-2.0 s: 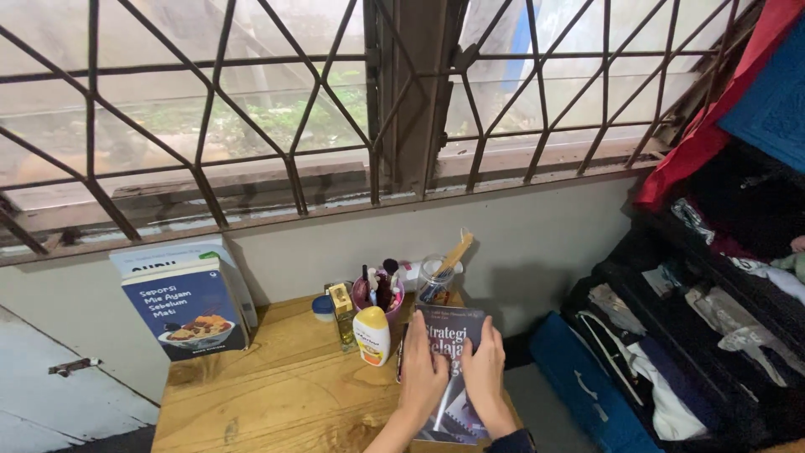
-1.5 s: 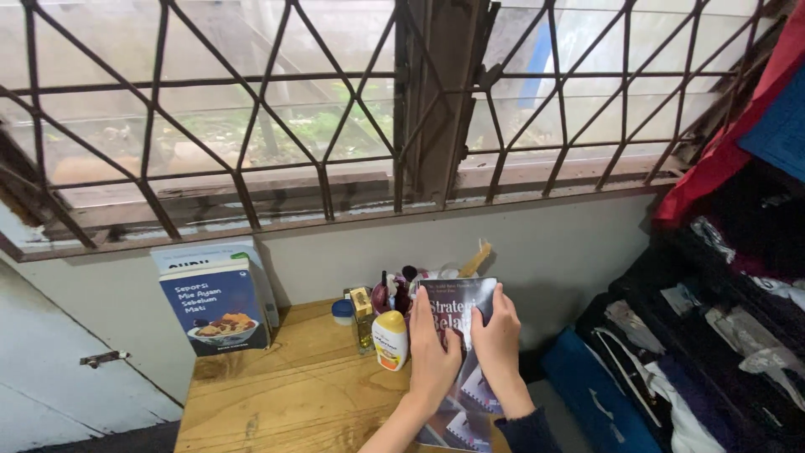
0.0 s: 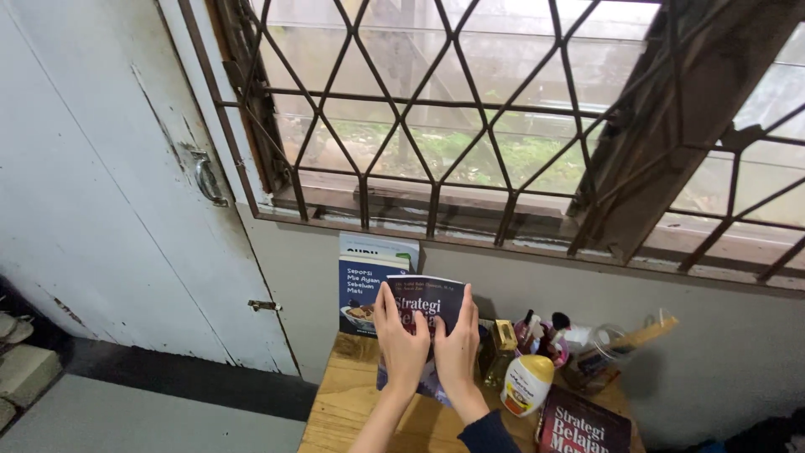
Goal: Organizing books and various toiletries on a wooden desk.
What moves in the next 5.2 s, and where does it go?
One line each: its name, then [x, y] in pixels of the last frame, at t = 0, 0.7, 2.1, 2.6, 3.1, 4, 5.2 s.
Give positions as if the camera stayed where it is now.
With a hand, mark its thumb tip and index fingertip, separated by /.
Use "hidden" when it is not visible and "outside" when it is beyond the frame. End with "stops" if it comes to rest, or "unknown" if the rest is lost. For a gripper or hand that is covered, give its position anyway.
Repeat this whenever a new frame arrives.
dark 'Strategi Belajar Mengajar' book: [425, 337] [390, 314] [376, 301] [372, 298] [372, 298] [370, 307] [370, 307]
left hand: [417, 313]/[383, 283] [379, 302]/[353, 277] [360, 290]/[338, 274] [356, 288]/[333, 271] [346, 289]/[332, 269] [406, 363]/[399, 336] [494, 439]/[498, 415]
right hand: [439, 318]/[472, 284] [402, 305]/[432, 277] [392, 296]/[415, 276] [392, 296]/[412, 273] [397, 303]/[413, 275] [418, 366]/[427, 341] outside/[513, 435]

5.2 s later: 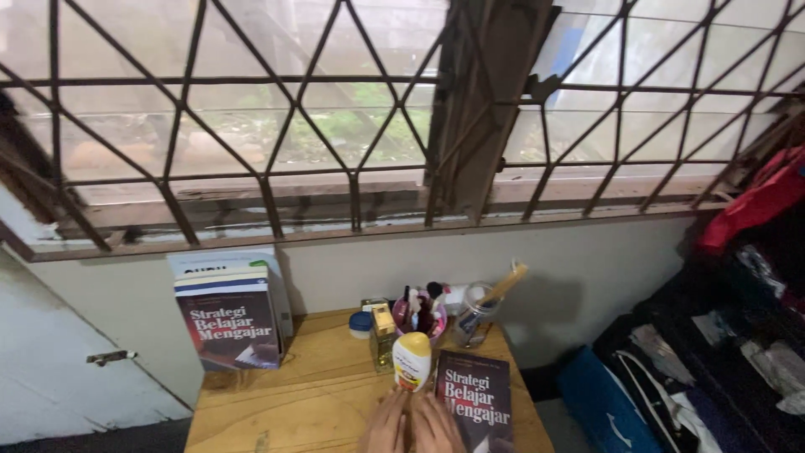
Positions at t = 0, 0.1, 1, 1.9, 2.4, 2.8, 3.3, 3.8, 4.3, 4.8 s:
dark 'Strategi Belajar Mengajar' book: [475, 405] [475, 405] [478, 393] [486, 394] [502, 395] [508, 375] [459, 335] [362, 330] [272, 332] [222, 330]
left hand: [403, 416]/[403, 391] [419, 419]/[421, 395] [464, 392]/[454, 362] [469, 389]/[464, 360] [465, 381]/[459, 343] [470, 356]/[462, 324] [422, 308]/[409, 273] [344, 306]/[325, 270] [276, 313]/[245, 280] [225, 314]/[190, 294]
right hand: [419, 427]/[419, 407] [439, 420]/[440, 398] [474, 386]/[490, 363] [484, 387]/[498, 371] [500, 377]/[517, 358] [500, 351]/[518, 332] [453, 303]/[471, 278] [374, 294]/[390, 266] [306, 303]/[317, 270] [277, 309]/[274, 292]

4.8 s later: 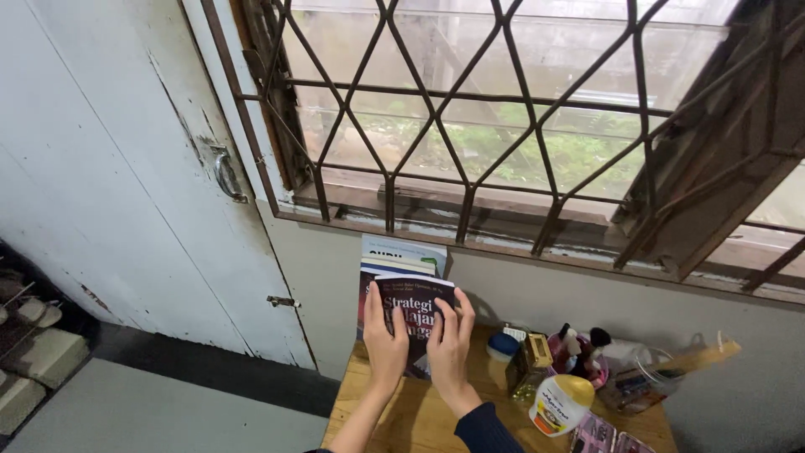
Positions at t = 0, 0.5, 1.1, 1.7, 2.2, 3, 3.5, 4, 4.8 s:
dark 'Strategi Belajar Mengajar' book: [414, 327] [401, 324] [401, 325] [398, 323] [396, 319] [396, 317] [395, 320] [398, 319] [386, 325]
left hand: [395, 308]/[371, 282] [387, 310]/[363, 283] [384, 310]/[363, 284] [373, 315]/[354, 287] [375, 315]/[353, 284] [378, 311]/[355, 281] [383, 308]/[353, 284] [408, 313]/[388, 283] [471, 436]/[471, 404]
right hand: [436, 317]/[438, 300] [423, 328]/[420, 303] [419, 326]/[422, 299] [421, 320]/[437, 294] [415, 315]/[435, 292] [411, 311]/[436, 290] [415, 310]/[440, 288] [420, 318]/[443, 292] [481, 452]/[485, 421]

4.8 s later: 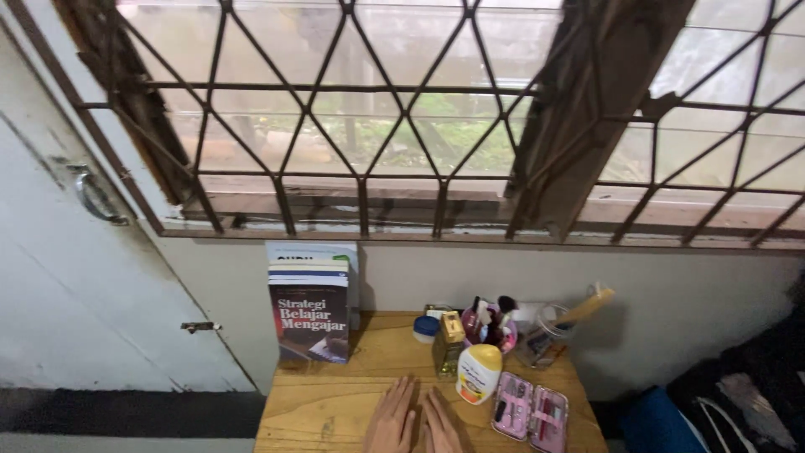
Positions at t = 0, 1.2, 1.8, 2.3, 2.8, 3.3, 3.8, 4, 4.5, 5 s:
pink manicure case: [530, 413] [539, 410] [546, 396] [538, 390] [537, 389] [543, 398] [543, 422] [533, 431] [489, 441] [423, 433]
left hand: [411, 412]/[409, 382] [512, 441]/[501, 409] [522, 447]/[516, 410] [511, 433]/[509, 400] [510, 430]/[508, 393] [516, 415]/[525, 384] [511, 430]/[519, 398] [500, 438]/[507, 407] [466, 432]/[468, 421] [408, 429]/[407, 409]
right hand: [426, 425]/[425, 396] [526, 428]/[561, 408] [552, 402]/[565, 379] [529, 403]/[531, 376] [524, 405]/[527, 387] [526, 414]/[534, 387] [521, 435]/[527, 402] [514, 444]/[516, 408] [476, 443]/[478, 426] [418, 450]/[415, 416]

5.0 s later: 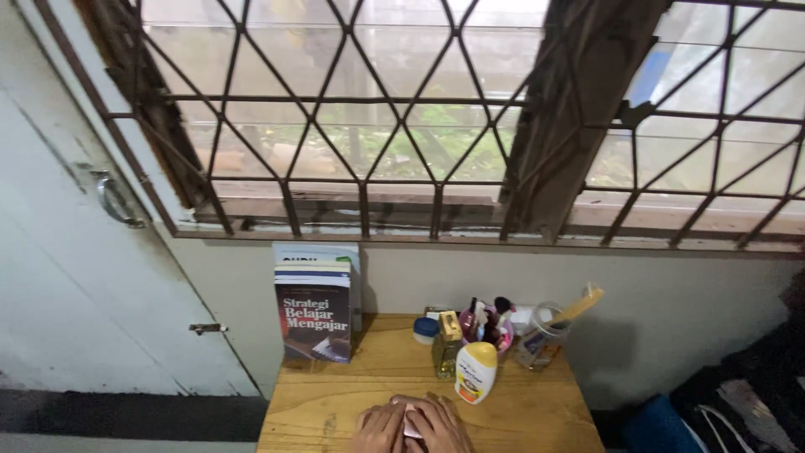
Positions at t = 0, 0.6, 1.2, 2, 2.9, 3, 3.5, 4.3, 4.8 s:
pink manicure case: [411, 422] [389, 395] [389, 379] [388, 376] [392, 377] [392, 377] [366, 382] [308, 389] [311, 388]
left hand: [401, 424]/[400, 404] [379, 397]/[381, 377] [385, 381]/[383, 359] [388, 381]/[383, 358] [387, 384]/[384, 358] [386, 385]/[383, 358] [364, 393]/[350, 371] [310, 413]/[301, 386] [320, 409]/[304, 386]
right hand: [411, 444]/[408, 411] [388, 411]/[392, 376] [394, 385]/[394, 360] [393, 385]/[396, 358] [393, 387]/[399, 359] [395, 385]/[404, 357] [372, 390]/[379, 359] [319, 395]/[311, 372] [324, 397]/[318, 373]

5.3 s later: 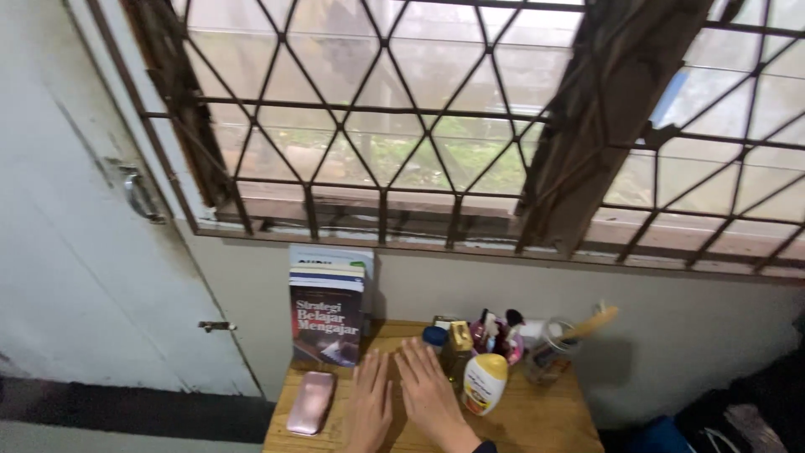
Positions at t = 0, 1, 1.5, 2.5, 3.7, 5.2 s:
white lotion bottle with yellow cap: [483, 384] [475, 380] [454, 384] [347, 377] stops
gold perfume bottle: [457, 351] [457, 351] [457, 351] [457, 351] [457, 351] [433, 349]
left hand: [388, 383]/[383, 353] [484, 398]/[467, 345] [469, 403]/[443, 349] [371, 390]/[335, 349] [388, 384]/[366, 350] [438, 367]/[419, 327]
right hand: [405, 382]/[401, 354] [477, 358]/[475, 346] [455, 364]/[452, 351] [345, 364]/[342, 354] [410, 327]/[421, 306] [430, 344]/[434, 323]

